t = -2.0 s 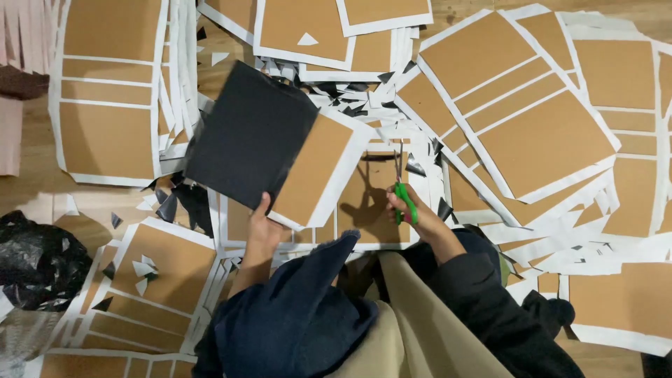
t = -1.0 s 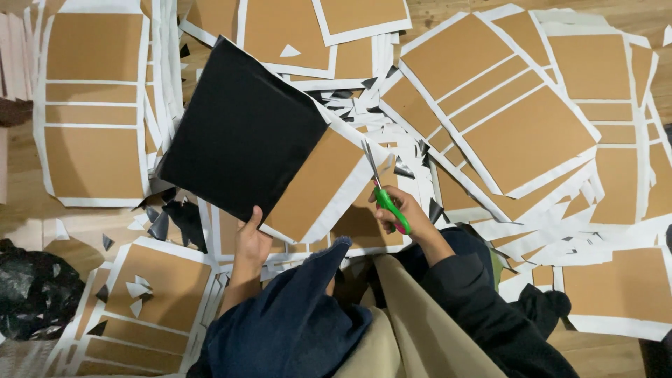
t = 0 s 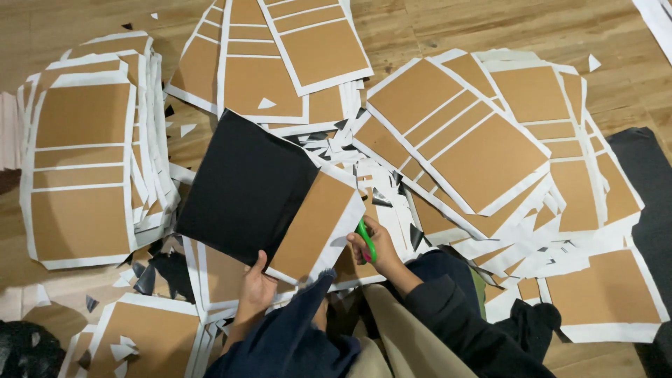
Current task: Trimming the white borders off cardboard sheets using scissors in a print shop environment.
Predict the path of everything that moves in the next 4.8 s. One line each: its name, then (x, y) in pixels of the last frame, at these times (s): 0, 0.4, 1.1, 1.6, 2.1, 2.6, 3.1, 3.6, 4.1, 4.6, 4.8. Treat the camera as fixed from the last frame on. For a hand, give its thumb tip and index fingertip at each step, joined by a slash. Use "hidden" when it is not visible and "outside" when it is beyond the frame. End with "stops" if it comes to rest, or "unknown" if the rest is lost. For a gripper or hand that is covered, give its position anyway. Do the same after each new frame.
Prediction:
green-handled scissors: (362, 226) (370, 222) (381, 215) (382, 214) (381, 216) (381, 215) (391, 204) (380, 200) (362, 217) (379, 226) (379, 227)
black-backed cardboard sheet with white borders: (270, 202) (274, 204) (310, 216) (312, 214) (313, 214) (311, 214) (313, 215) (300, 219) (282, 200) (281, 242) (279, 242)
left hand: (263, 249)/(265, 235) (262, 253)/(268, 236) (298, 261)/(298, 275) (289, 264)/(282, 236) (284, 259)/(282, 261) (306, 272)/(301, 235) (294, 257)/(283, 257) (233, 238)/(234, 236) (246, 219)/(238, 211) (226, 224)/(226, 218) (227, 223)/(224, 214)
right hand: (347, 235)/(353, 235) (358, 233)/(354, 217) (361, 225)/(370, 215) (362, 226)/(371, 216) (361, 227)/(369, 217) (360, 229)/(369, 219) (368, 222)/(378, 209) (365, 219)/(360, 201) (345, 237)/(352, 210) (381, 257)/(369, 231) (381, 259)/(369, 232)

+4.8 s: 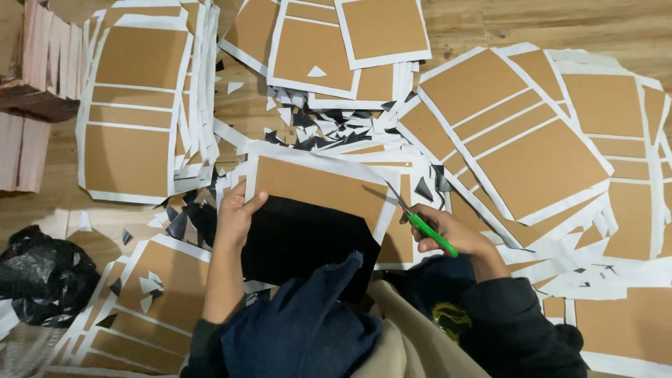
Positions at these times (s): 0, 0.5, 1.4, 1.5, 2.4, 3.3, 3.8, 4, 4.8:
green-handled scissors: (415, 218) (416, 218) (415, 219) (411, 218) (447, 204) (414, 216) (417, 218) (415, 217) (411, 214)
black-backed cardboard sheet with white borders: (313, 215) (313, 215) (317, 217) (317, 216) (370, 178) (293, 173) (295, 174) (296, 175) (306, 181)
left hand: (266, 188)/(265, 179) (265, 190)/(265, 179) (269, 195)/(268, 180) (270, 195)/(270, 181) (273, 205)/(269, 197) (273, 225)/(268, 204) (268, 232)/(265, 206) (269, 233)/(266, 204) (277, 236)/(275, 214)
right hand: (413, 251)/(403, 222) (418, 252)/(405, 227) (412, 250)/(410, 229) (408, 249)/(402, 226) (418, 188)/(422, 193) (404, 235)/(397, 213) (407, 242)/(408, 228) (404, 239)/(408, 229) (395, 229)/(396, 224)

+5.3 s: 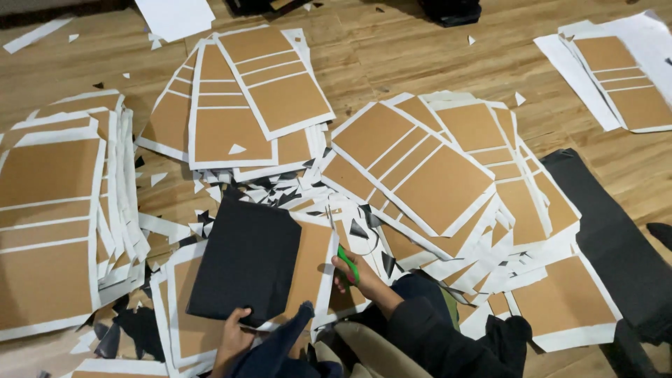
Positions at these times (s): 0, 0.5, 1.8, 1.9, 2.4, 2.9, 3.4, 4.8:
left hand: (249, 308)/(254, 308) (260, 307)/(269, 316) (262, 304)/(278, 308) (261, 303)/(276, 305) (261, 304)/(276, 305) (261, 304)/(275, 306) (261, 301)/(277, 312) (263, 299)/(282, 311)

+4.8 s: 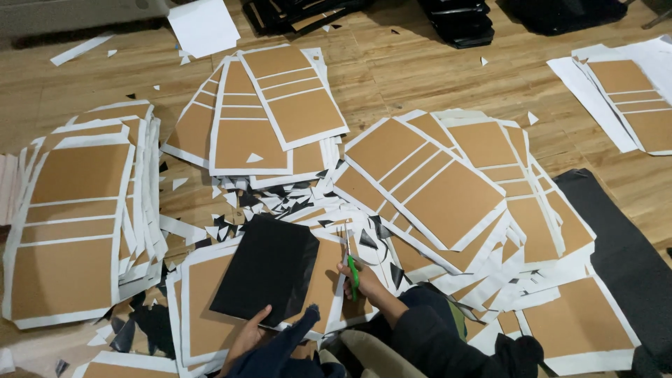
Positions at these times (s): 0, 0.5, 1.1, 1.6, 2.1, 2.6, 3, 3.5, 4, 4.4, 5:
green-handled scissors: (352, 265) (350, 264) (354, 263) (357, 263) (356, 265) (367, 272) (351, 248) (368, 235) (392, 233) (352, 267) (362, 266)
black-backed cardboard sheet with white borders: (279, 274) (279, 273) (282, 271) (289, 268) (286, 266) (239, 269) (235, 284) (259, 272) (243, 292) (251, 296) (257, 296)
left hand: (271, 304)/(289, 318) (271, 306)/(291, 320) (282, 318)/(287, 336) (276, 322)/(276, 287) (259, 302)/(256, 305) (153, 314)/(130, 321) (143, 326)/(131, 332) (169, 320)/(154, 326) (156, 335)/(142, 347) (169, 343)/(162, 346) (177, 346)/(171, 348)
right hand: (338, 265)/(342, 266) (336, 265)/(345, 261) (339, 267)/(346, 265) (342, 271)/(349, 269) (346, 276)/(350, 274) (359, 285)/(367, 283) (345, 262)/(355, 246) (370, 248)/(375, 231) (387, 249)/(405, 228) (347, 281)/(356, 274) (363, 282)/(368, 274)

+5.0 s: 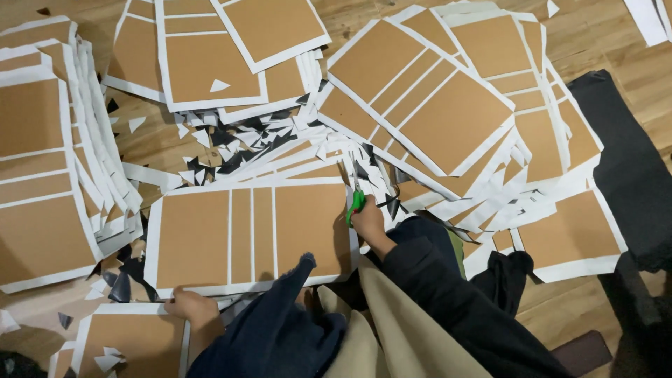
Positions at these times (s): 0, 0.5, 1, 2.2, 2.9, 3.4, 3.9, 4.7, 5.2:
green-handled scissors: (356, 197) (443, 136) (538, 136) (352, 189) (353, 201) (367, 181) (351, 204) (354, 213) (351, 212)
black-backed cardboard sheet with white borders: (250, 236) (278, 153) (449, 110) stops
black-backed cardboard sheet with white borders: (199, 255) (199, 255) (277, 221) (272, 219) (277, 199) (309, 203) (261, 224) (259, 233) (259, 234)
left hand: (178, 290)/(173, 291) (187, 213)/(156, 212) (198, 267)/(175, 266) (247, 235)/(228, 225) (265, 229)/(249, 225) (257, 243)/(276, 234) (203, 229)/(199, 222) (205, 227)/(205, 223) (205, 227)/(205, 226)
right hand: (358, 214)/(362, 205) (413, 153)/(435, 135) (522, 122)/(547, 121) (338, 202)/(348, 188) (334, 206)/(348, 203) (342, 204)/(347, 181) (342, 228)/(337, 203) (354, 237)/(347, 220) (352, 238)/(349, 222)

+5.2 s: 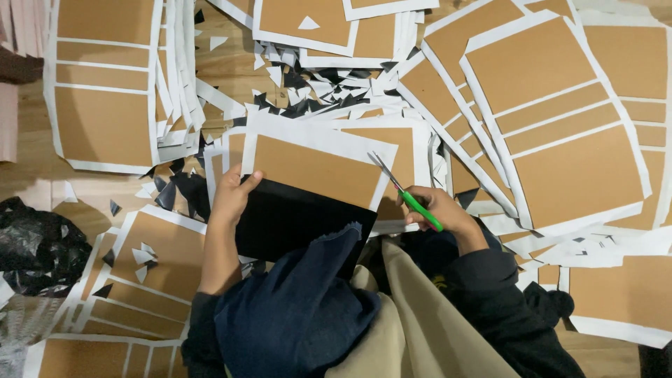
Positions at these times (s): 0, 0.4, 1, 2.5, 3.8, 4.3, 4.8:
green-handled scissors: (407, 196) (403, 192) (398, 187) (364, 203) (397, 187) (400, 187) (393, 185)
black-backed cardboard sheet with white borders: (310, 189) (315, 190) (312, 191) (321, 159) (267, 136) (273, 140) (283, 148)
left hand: (262, 165)/(262, 164) (267, 168)/(267, 162) (267, 170)/(266, 164) (311, 193)/(338, 199) (239, 197)/(232, 167) (243, 201)/(234, 173) (254, 204)/(246, 176)
right hand: (401, 223)/(400, 206) (397, 216)/(394, 194) (384, 200)/(389, 183) (338, 193)/(343, 196) (387, 213)/(386, 197) (388, 209)/(389, 196) (383, 202)/(385, 196)

